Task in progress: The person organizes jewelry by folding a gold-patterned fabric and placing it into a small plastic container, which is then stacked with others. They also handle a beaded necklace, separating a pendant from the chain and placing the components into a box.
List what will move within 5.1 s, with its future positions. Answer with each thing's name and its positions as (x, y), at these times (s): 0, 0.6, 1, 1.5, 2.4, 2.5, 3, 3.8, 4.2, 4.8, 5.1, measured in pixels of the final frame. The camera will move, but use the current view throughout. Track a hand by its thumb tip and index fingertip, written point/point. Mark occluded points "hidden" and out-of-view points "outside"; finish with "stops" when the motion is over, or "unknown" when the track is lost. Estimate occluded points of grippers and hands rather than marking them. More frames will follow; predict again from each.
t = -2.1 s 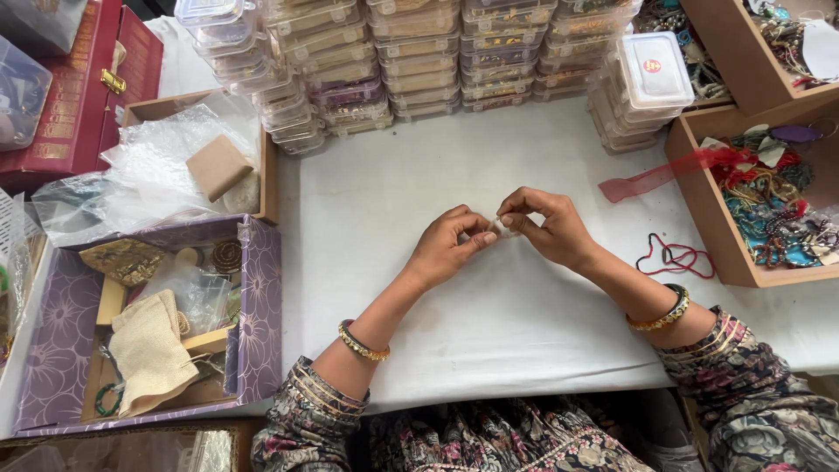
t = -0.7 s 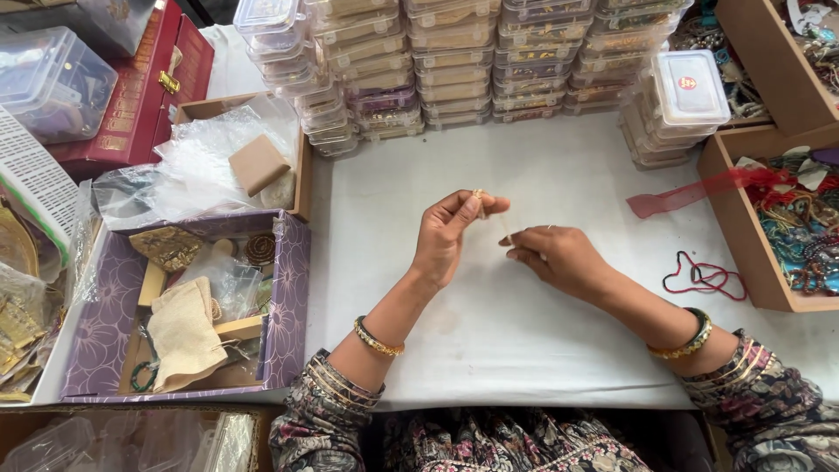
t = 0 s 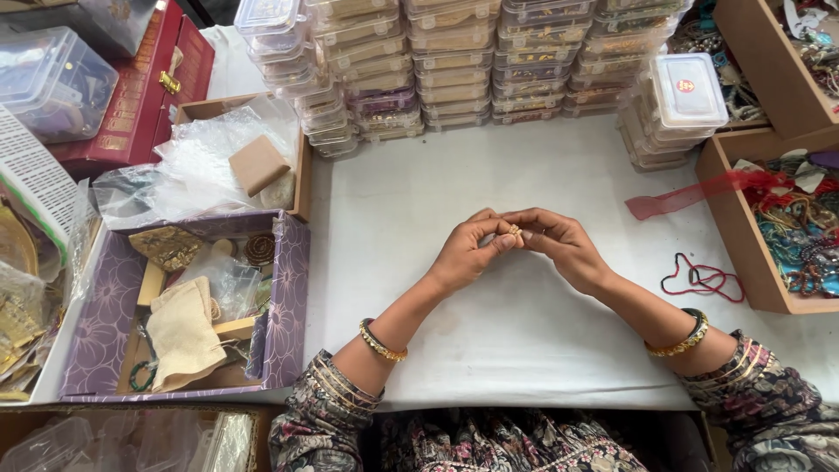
beaded necklace: (515, 235) (508, 254) (506, 233) (521, 237) (521, 239) (522, 241) (534, 248) (536, 237) (596, 195) (567, 210) (564, 210)
small clear zip bag: hidden hidden hidden hidden hidden hidden (163, 164) (276, 64) (488, 191) (479, 180) (472, 171)
left hand: (517, 242)/(519, 247) (506, 235)/(501, 234) (506, 222)/(500, 210) (185, 99)/(176, 89) (176, 149)/(177, 151) (169, 153)/(174, 154) (127, 162)/(124, 168) (233, 62)/(207, 32) (483, 223)/(478, 194) (492, 215)/(485, 206) (481, 218)/(487, 203)
right hand: (524, 234)/(508, 223) (525, 257)/(489, 215) (524, 232)/(496, 212) (538, 214)/(506, 218) (537, 215)/(507, 222) (538, 216)/(508, 223) (548, 222)/(516, 231) (556, 212)/(523, 220) (619, 172)/(591, 172) (582, 186)/(557, 188) (579, 188)/(554, 189)

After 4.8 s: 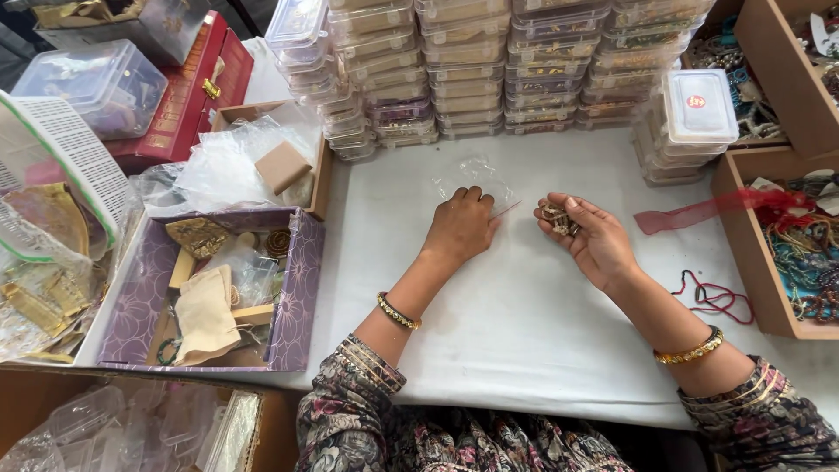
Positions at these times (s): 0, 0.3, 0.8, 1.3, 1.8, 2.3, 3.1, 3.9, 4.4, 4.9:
beaded necklace: (558, 219) (556, 219) (555, 221) (550, 224) (542, 236) (570, 203) (566, 211) (546, 219) hidden hidden
small clear zip bag: (477, 186) (472, 177) (473, 182) (481, 182) (506, 199) (509, 194) (526, 201) (534, 211) (539, 212) (545, 191)
left hand: (489, 221)/(482, 212) (479, 224)/(485, 209) (484, 223)/(488, 212) (480, 211)/(484, 208) (523, 235)/(508, 234) (537, 232)/(536, 225) (544, 234)/(542, 226) (542, 210)/(538, 210) (530, 201)/(535, 201) (531, 195)/(532, 189)
right hand: (574, 197)/(551, 197) (571, 198)/(548, 198) (569, 199)/(546, 200) (564, 207)/(544, 204) (545, 223)/(533, 223) (573, 202)/(567, 189) (567, 213)/(557, 196) (549, 228)/(548, 200) (546, 229)/(550, 194) (571, 201)/(581, 190)

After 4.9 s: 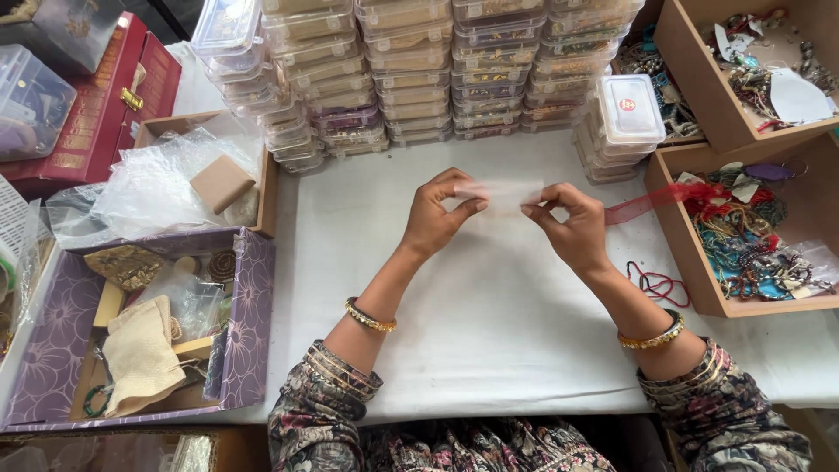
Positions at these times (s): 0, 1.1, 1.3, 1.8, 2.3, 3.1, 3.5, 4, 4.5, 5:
small clear zip bag: (499, 201) (479, 240) (480, 240) (481, 244) (487, 226) (485, 229) stops
gold-patterned sheer pouch: outside outside outside outside outside outside outside outside outside (122, 194)
left hand: (487, 205)/(487, 200) (462, 231)/(454, 232) (463, 222)/(455, 231) (462, 230)/(450, 219) (472, 221)/(462, 214) (452, 200)/(448, 187) (65, 168)/(56, 157) outside outside (69, 149)/(126, 121)
right hand: (525, 209)/(533, 199) (502, 267)/(497, 239) (501, 260)/(501, 230) (503, 238)/(504, 218) (504, 232)/(504, 220) (493, 229)/(481, 223) (493, 239)/(486, 230) (495, 237)/(493, 229) (493, 235)/(491, 226) (490, 236)/(485, 231)

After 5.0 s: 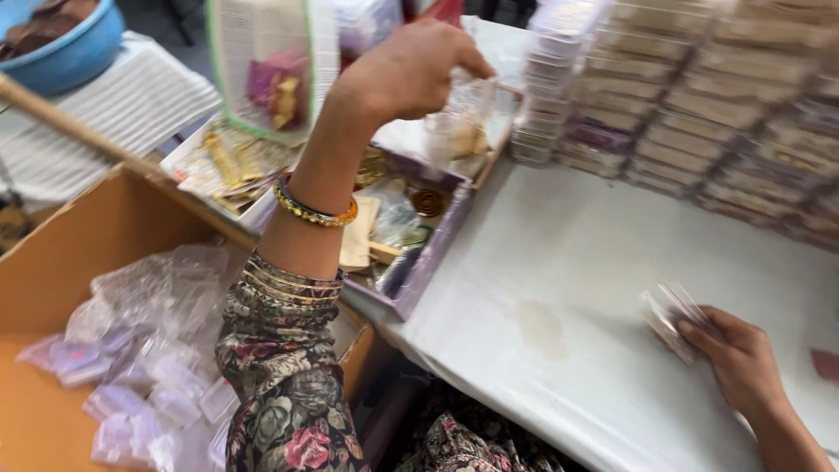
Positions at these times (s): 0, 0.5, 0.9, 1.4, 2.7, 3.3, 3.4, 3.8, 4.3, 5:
beaded necklace: (669, 331) (672, 331) (675, 331) (682, 329) hidden (723, 316) (723, 315) hidden hidden hidden
small clear zip bag: (678, 321) (678, 329) (681, 322) (686, 318) (741, 307) (732, 311) (731, 311) (668, 310) hidden hidden
gold-patterned sheer pouch: hidden hidden hidden (235, 173) (607, 250) (619, 249) (617, 248) (615, 254) (639, 251) (621, 271)
gold-patterned sheer pouch: (461, 125) (393, 50) (251, 126) (283, 125) stops
left hand: (439, 75)/(486, 71) (333, 16)/(347, 6) (224, 125)/(231, 114) (232, 164)/(223, 141) (638, 320)/(649, 308) (659, 303)/(654, 291) (658, 297)/(649, 293) (658, 284)/(650, 282) (682, 305)/(678, 297) (680, 276)/(671, 270)
right hand: (685, 325)/(677, 317) (685, 334)/(679, 325) (689, 323)/(684, 320) (692, 319)/(689, 314) (758, 321)/(756, 311) (740, 317)/(736, 309) (739, 318)/(738, 312) (691, 327)/(682, 313) (708, 312)/(746, 296) (690, 316)/(745, 275)

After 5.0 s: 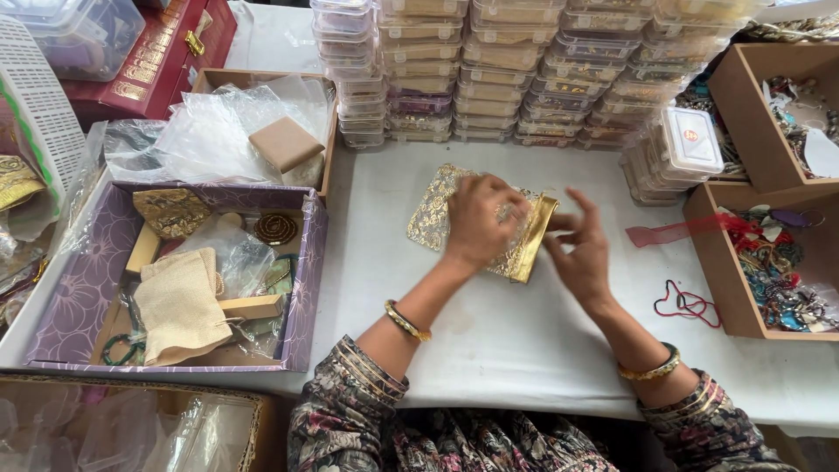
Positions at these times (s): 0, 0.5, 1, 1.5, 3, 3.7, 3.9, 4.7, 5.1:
gold-patterned sheer pouch: (480, 223) (483, 221) (488, 210) (519, 180) (510, 149) (512, 235) (503, 227) (504, 241) (538, 256)
left hand: (525, 210)/(517, 207) (452, 190)/(431, 151) (447, 189)/(439, 151) (465, 178)/(468, 169) (478, 185)/(480, 161) (474, 235)/(476, 220) (465, 223)/(460, 214) (462, 245)/(486, 199) (504, 287)/(551, 219)
right hand: (542, 239)/(566, 190) (533, 215)/(541, 186) (539, 208)/(544, 191) (550, 139)/(567, 129) (570, 99)/(572, 88) (563, 251)/(545, 223) (561, 251)/(553, 233) (554, 251)/(556, 220) (567, 221)/(570, 202)

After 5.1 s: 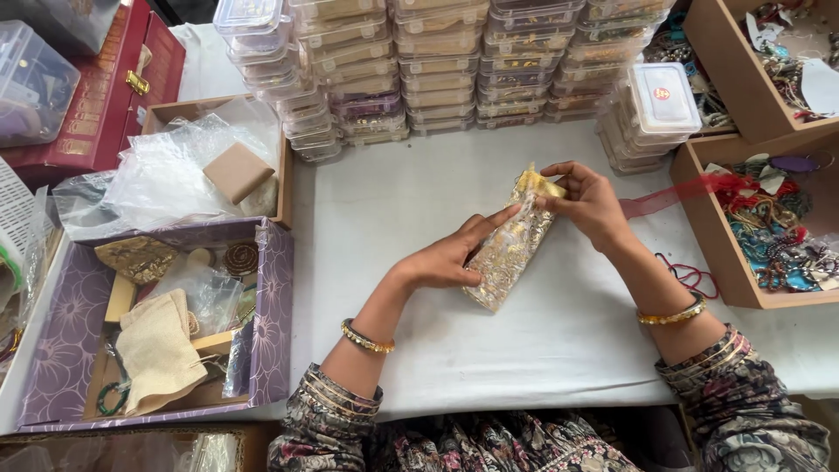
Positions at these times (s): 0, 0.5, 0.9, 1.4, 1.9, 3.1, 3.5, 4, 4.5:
gold-patterned sheer pouch: (511, 241) (505, 258) (504, 258) (504, 258) (508, 247) (482, 229) (490, 227) (489, 236) (494, 218)
left hand: (476, 280)/(515, 203) (493, 262)/(499, 234) (491, 260)/(498, 231) (492, 260)/(495, 226) (494, 255)/(493, 193) (477, 221)/(479, 200) (480, 228)/(475, 192) (485, 220)/(484, 218) (485, 230)/(484, 210)
right hand: (540, 199)/(541, 177) (531, 216)/(521, 206) (523, 228)/(516, 213) (519, 245)/(524, 216) (527, 221)/(531, 206) (500, 251)/(486, 235) (507, 223)/(508, 199) (499, 231)/(500, 216) (500, 233)/(498, 211)

